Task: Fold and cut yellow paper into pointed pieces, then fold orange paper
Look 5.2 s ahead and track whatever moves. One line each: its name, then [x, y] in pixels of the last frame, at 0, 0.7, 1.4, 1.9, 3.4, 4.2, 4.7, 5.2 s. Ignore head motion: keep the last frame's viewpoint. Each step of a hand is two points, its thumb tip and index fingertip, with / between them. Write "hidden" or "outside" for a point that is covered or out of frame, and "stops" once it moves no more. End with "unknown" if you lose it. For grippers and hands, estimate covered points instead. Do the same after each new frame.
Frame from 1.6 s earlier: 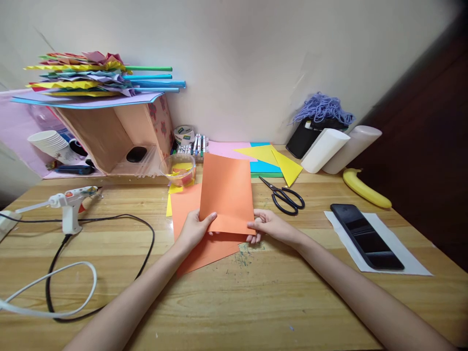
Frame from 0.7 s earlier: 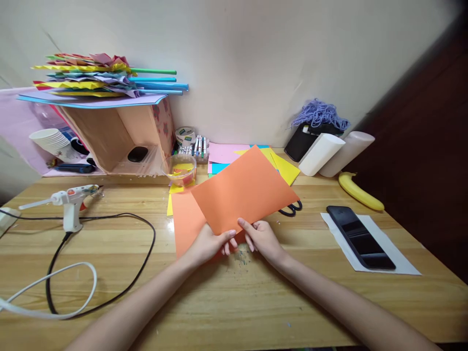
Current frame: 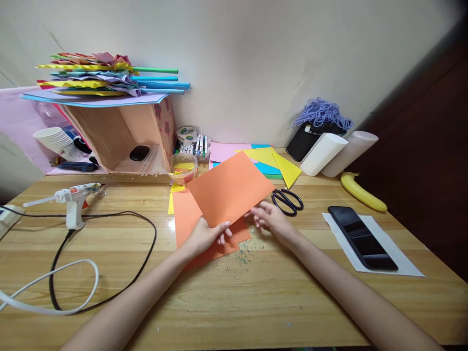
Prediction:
orange paper sheet: [231, 190] [234, 189] [242, 191] [238, 189] [241, 195] [235, 186] [242, 209] [230, 215]
left hand: [232, 222]/[230, 235] [228, 221]/[225, 234] [223, 216]/[216, 226] [221, 216]/[220, 222] [231, 225]/[225, 214] [221, 216]/[215, 212] [215, 216]/[213, 216] [204, 200]/[192, 188]
right hand: [253, 209]/[250, 211] [259, 203]/[259, 205] [264, 204]/[261, 200] [257, 207]/[255, 203] [244, 228]/[239, 223] [260, 203]/[259, 205] [277, 195]/[271, 193] [268, 227]/[269, 232]

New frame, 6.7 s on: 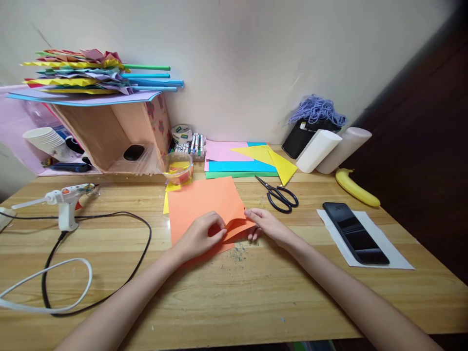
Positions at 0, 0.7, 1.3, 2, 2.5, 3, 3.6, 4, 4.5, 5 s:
orange paper sheet: [214, 207] [232, 205] [230, 229] [231, 229] [220, 235] [230, 230] [230, 220] [221, 236] [220, 239] [220, 240]
left hand: [225, 231]/[225, 233] [187, 206]/[185, 201] [213, 219]/[218, 203] [212, 214]/[213, 200] [205, 211]/[212, 199] [202, 212]/[208, 201] [201, 204]/[199, 193] [207, 215]/[207, 200] [209, 213]/[210, 198] [209, 213]/[211, 198]
right hand: [241, 214]/[244, 222] [278, 211]/[263, 201] [279, 235]/[265, 228] [264, 206]/[272, 213] [254, 210]/[254, 215] [266, 205]/[266, 209] [268, 203]/[264, 205] [258, 211]/[258, 216] [257, 209]/[264, 216] [258, 213]/[269, 222]

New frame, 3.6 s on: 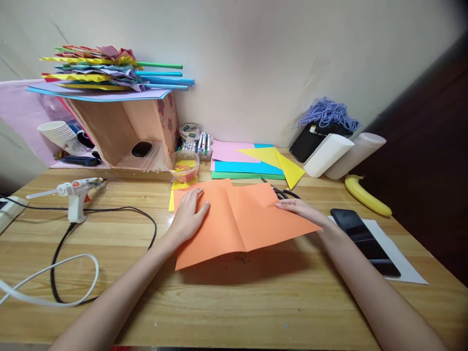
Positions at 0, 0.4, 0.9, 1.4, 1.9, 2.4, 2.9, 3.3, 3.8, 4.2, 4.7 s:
orange paper sheet: [235, 220] [225, 236] [225, 239] [225, 240] [225, 237] [226, 223] [226, 224] [227, 225] [230, 216] [233, 218] [246, 219]
left hand: [207, 203]/[205, 192] [213, 214]/[213, 199] [214, 213]/[216, 197] [214, 212]/[216, 197] [214, 213]/[215, 197] [218, 219]/[215, 199] [215, 215]/[215, 197] [215, 215]/[215, 197] [222, 225]/[218, 202] [218, 222]/[217, 203] [218, 223]/[218, 203]
right hand: [275, 206]/[271, 208] [264, 213]/[264, 219] [263, 211]/[270, 219] [264, 216]/[275, 225] [264, 216]/[268, 225] [257, 203]/[260, 210] [260, 204]/[274, 214] [263, 206]/[277, 218] [259, 207]/[259, 212] [264, 213]/[267, 220] [273, 227]/[280, 229]

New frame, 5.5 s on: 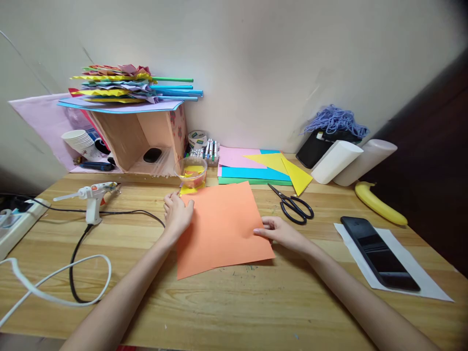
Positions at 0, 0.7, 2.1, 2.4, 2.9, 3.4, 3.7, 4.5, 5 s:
orange paper sheet: [228, 226] [225, 228] [250, 209] [255, 226] [249, 203] [236, 217] [243, 214] [247, 210] [270, 190]
stack of orange paper sheets: [193, 267] [222, 241] [250, 205] [256, 224] [250, 205] [237, 218] [244, 215] [248, 211] [231, 212]
left hand: [190, 200]/[178, 193] [211, 214]/[193, 193] [228, 215]/[224, 198] [235, 224]/[231, 205] [221, 212]/[224, 208] [219, 212]/[216, 201] [219, 211]/[217, 205] [214, 203]/[215, 213] [209, 201]/[207, 214]
right hand: [255, 232]/[248, 231] [253, 228]/[249, 214] [266, 215]/[267, 201] [266, 219]/[265, 214] [284, 200]/[284, 189] [261, 223]/[260, 218] [265, 217]/[262, 208] [276, 207]/[277, 210] [292, 196]/[291, 202]

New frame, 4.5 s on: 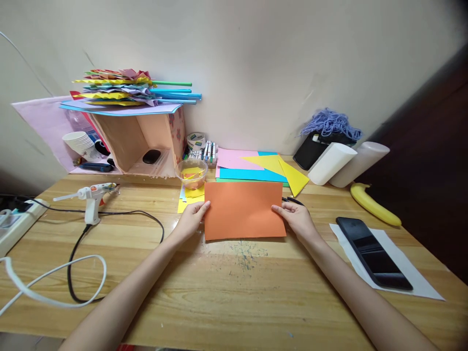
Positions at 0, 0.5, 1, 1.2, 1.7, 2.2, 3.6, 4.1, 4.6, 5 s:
orange paper sheet: [244, 211] [267, 191] [242, 244] [239, 240] [249, 228] [247, 237] [231, 220] [243, 204] [246, 210] [244, 206]
stack of orange paper sheets: [244, 211] [227, 211] [219, 199] [219, 199] [219, 199] [219, 199] [230, 213] [245, 199] [247, 208] [246, 204]
left hand: [211, 203]/[213, 214] [206, 202]/[205, 214] [217, 212]/[221, 213] [223, 221]/[218, 229] [222, 225]/[221, 208] [222, 228]/[225, 221] [214, 213]/[210, 204] [212, 204]/[214, 200] [223, 213]/[223, 207] [221, 211]/[222, 207]
right hand: [273, 207]/[273, 211] [287, 197]/[288, 202] [265, 220]/[265, 224] [270, 208]/[265, 219] [262, 215]/[256, 207] [259, 230]/[242, 218] [261, 212]/[258, 206] [276, 204]/[278, 197] [264, 214]/[263, 207] [262, 212]/[259, 206]

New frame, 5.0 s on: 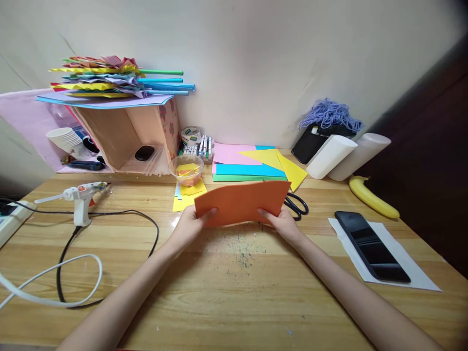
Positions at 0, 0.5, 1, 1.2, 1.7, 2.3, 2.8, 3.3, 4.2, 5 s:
orange paper sheet: [241, 203] [233, 212] [232, 218] [239, 225] [236, 200] [239, 203] [238, 211] [241, 201] [245, 224] [242, 234]
stack of orange paper sheets: [241, 203] [233, 212] [233, 223] [239, 227] [237, 201] [240, 205] [238, 213] [241, 200] [244, 224] [239, 235]
left hand: [217, 209]/[218, 204] [204, 208]/[196, 188] [213, 215]/[216, 203] [214, 211]/[212, 194] [213, 208]/[216, 206] [220, 215]/[224, 212] [221, 212]/[226, 207] [217, 212]/[222, 200] [216, 212]/[208, 196] [219, 222]/[222, 207]
right hand: [260, 209]/[257, 203] [259, 211]/[253, 204] [262, 216]/[247, 205] [266, 209]/[256, 199] [253, 215]/[246, 206] [251, 214]/[243, 210] [259, 209]/[250, 202] [264, 211]/[260, 197] [259, 207]/[255, 207] [259, 217]/[247, 208]

